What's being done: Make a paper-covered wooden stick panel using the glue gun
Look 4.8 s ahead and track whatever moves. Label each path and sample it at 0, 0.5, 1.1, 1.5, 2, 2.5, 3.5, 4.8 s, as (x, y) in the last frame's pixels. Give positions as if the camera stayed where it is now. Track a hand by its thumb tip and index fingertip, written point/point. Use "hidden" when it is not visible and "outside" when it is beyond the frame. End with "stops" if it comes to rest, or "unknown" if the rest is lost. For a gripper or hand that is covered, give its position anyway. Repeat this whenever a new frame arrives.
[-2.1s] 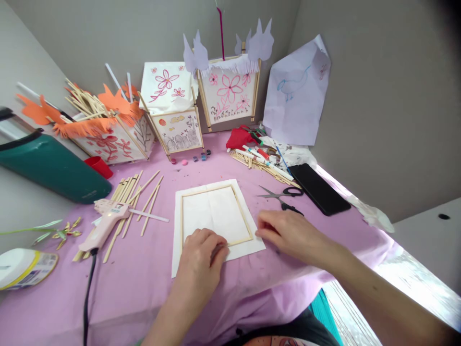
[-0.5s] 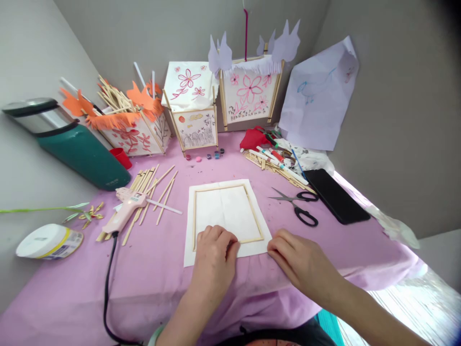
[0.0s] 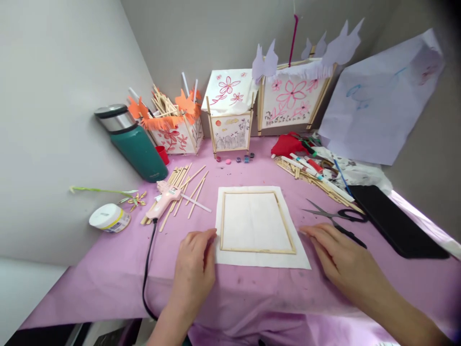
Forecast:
pink hot glue gun: (166, 198) (166, 198) (166, 198) (166, 198) (166, 198) (166, 198) (164, 200) (177, 190)
left hand: (211, 244)/(218, 235) (209, 248)/(219, 239) (215, 256)/(216, 255) (213, 253)/(216, 250) (207, 248)/(216, 239) (207, 242)/(217, 232) (173, 225)/(179, 215) (159, 228)/(157, 216)
right hand: (317, 242)/(302, 231) (314, 242)/(299, 232) (318, 245)/(301, 231) (322, 249)/(301, 234) (323, 249)/(301, 235) (321, 247)/(302, 230) (317, 244)/(306, 233) (321, 258)/(307, 242)

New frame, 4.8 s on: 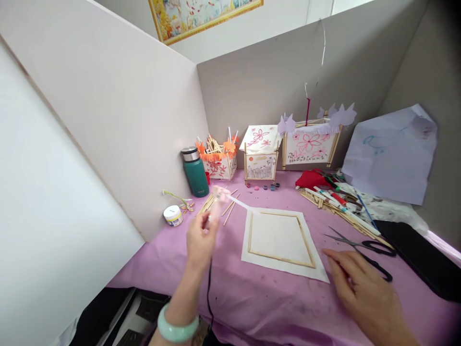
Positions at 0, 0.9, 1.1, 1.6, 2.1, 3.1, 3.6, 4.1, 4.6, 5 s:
pink hot glue gun: (219, 201) (278, 228) (275, 226) (272, 224) (269, 224) (274, 225) (326, 248) (334, 252) (339, 253) (339, 254)
left hand: (215, 216)/(211, 211) (250, 233)/(248, 236) (249, 233)/(246, 236) (249, 233)/(246, 237) (250, 233)/(246, 237) (250, 233)/(246, 237) (249, 236)/(251, 230) (251, 235)/(251, 240) (251, 235)/(252, 239) (250, 234)/(253, 232)
right hand: (331, 260)/(321, 251) (276, 232)/(269, 236) (270, 228)/(266, 234) (267, 227)/(264, 234) (264, 227)/(263, 234) (270, 228)/(266, 234) (322, 249)/(306, 249) (328, 255)/(314, 254) (335, 257)/(318, 253) (336, 257)/(318, 253)

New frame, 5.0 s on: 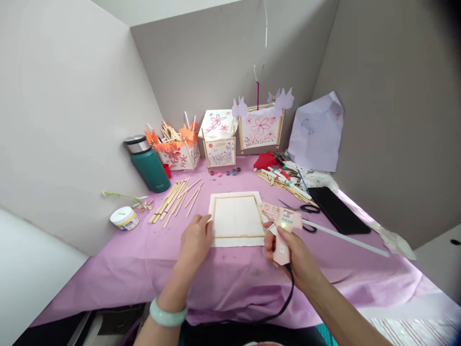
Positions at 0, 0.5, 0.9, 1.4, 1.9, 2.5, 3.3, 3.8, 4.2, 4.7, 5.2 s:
pink hot glue gun: (282, 222) (227, 223) (228, 204) (240, 207) (241, 207) (241, 207) (193, 196) (166, 203) (167, 207) stops
left hand: (211, 221)/(214, 219) (237, 237)/(236, 231) (239, 216)/(236, 215) (253, 217)/(247, 222) unknown
right hand: (278, 226)/(266, 225) (232, 245)/(228, 230) (264, 217)/(268, 224) (264, 219)/(266, 224) (263, 218)/(266, 225) (263, 218)/(266, 225) (264, 217)/(266, 222) (265, 218)/(263, 219) (264, 220)/(259, 218) (263, 221)/(259, 221) (268, 222)/(262, 222)

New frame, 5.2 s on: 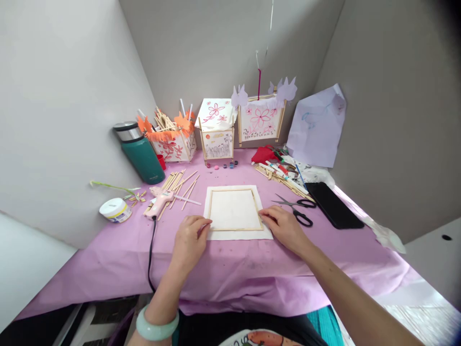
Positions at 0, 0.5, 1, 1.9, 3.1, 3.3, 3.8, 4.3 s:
left hand: (206, 225)/(212, 223) (250, 229)/(254, 229) (250, 228)/(254, 230) (254, 229)/(252, 231) (254, 228)/(251, 229) (254, 228)/(251, 229) (254, 227)/(250, 229) (251, 228)/(249, 226)
right hand: (265, 217)/(259, 216) (260, 215)/(264, 223) (260, 216)/(261, 222) (259, 217)/(261, 224) (263, 223)/(267, 229) (263, 223)/(266, 229) (264, 224)/(267, 230) (263, 217)/(266, 226)

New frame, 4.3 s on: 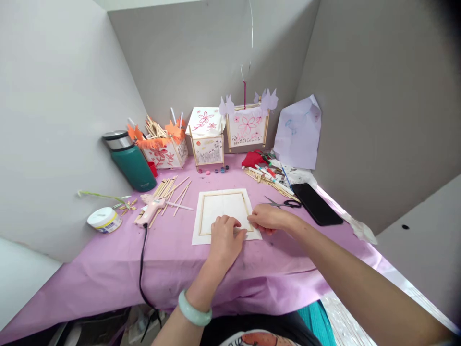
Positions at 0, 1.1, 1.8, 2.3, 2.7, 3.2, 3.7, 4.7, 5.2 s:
left hand: (241, 229)/(239, 227) (194, 225)/(203, 214) (196, 223)/(203, 216) (199, 224)/(202, 217) (200, 223)/(202, 218) (211, 232)/(213, 234) (197, 229)/(200, 228) (191, 242)/(198, 235) (203, 239)/(208, 233)
right hand: (252, 219)/(256, 227) (248, 215)/(247, 213) (250, 215)/(246, 211) (253, 220)/(246, 215) (253, 221)/(246, 217) (253, 222)/(247, 216) (273, 210)/(270, 207) (264, 230)/(251, 228) (264, 233)/(251, 231)

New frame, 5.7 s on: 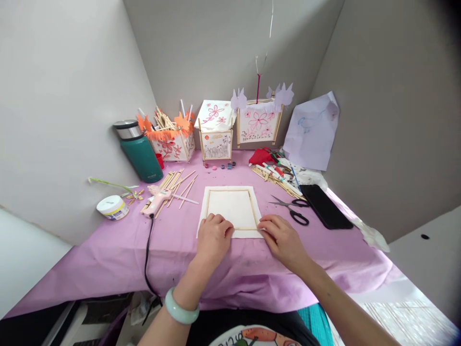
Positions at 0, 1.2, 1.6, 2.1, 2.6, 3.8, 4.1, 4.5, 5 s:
left hand: (230, 227)/(233, 231) (207, 229)/(212, 228) (211, 236)/(213, 240) (214, 232)/(214, 238) (216, 227)/(218, 229) (232, 237)/(235, 230) stops
right hand: (264, 229)/(259, 228) (260, 237)/(257, 235) (253, 233)/(252, 237) (248, 233)/(248, 237) (248, 222)/(249, 226) (244, 230)/(238, 222) (237, 240)/(231, 229) (237, 241)/(238, 228) (241, 241)/(239, 229)

